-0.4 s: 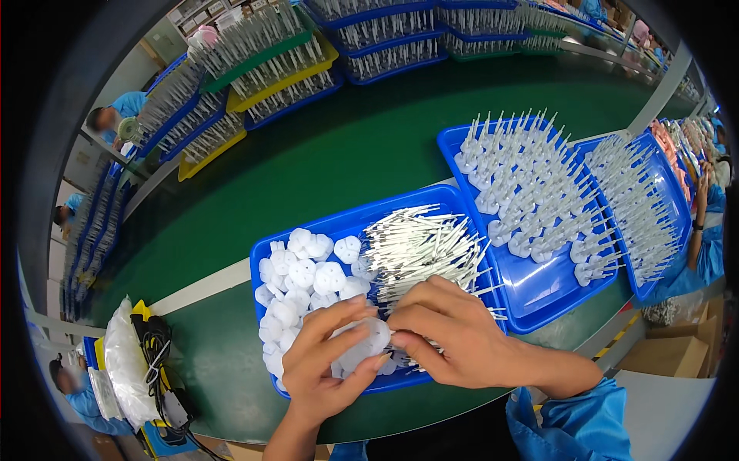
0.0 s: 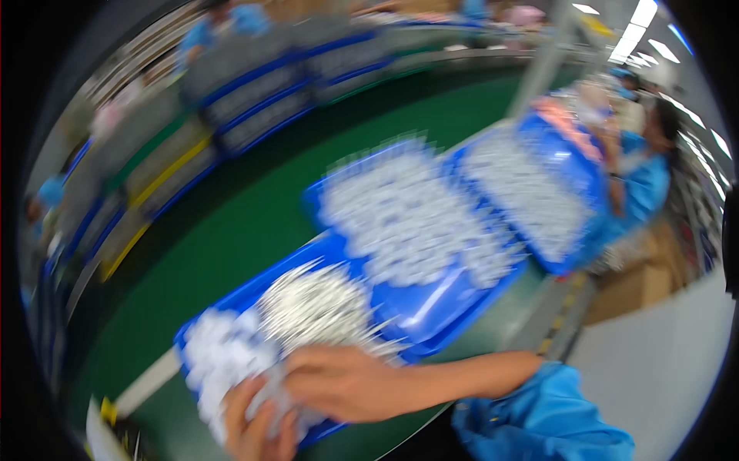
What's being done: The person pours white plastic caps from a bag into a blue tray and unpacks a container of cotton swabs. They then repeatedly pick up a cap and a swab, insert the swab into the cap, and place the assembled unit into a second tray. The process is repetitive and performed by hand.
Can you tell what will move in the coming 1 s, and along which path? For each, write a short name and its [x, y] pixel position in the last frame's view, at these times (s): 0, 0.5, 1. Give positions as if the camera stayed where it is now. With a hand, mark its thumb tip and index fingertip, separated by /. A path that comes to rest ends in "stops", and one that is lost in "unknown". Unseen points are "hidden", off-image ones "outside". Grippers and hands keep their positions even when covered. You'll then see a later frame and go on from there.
white plastic cap with swab: [277, 398] [386, 332] [462, 274]
left hand: [286, 414]/[263, 398] [253, 400]/[258, 375] [265, 398]/[243, 375]
right hand: [307, 401]/[301, 391] [304, 421]/[286, 404] [470, 281]/[477, 286]

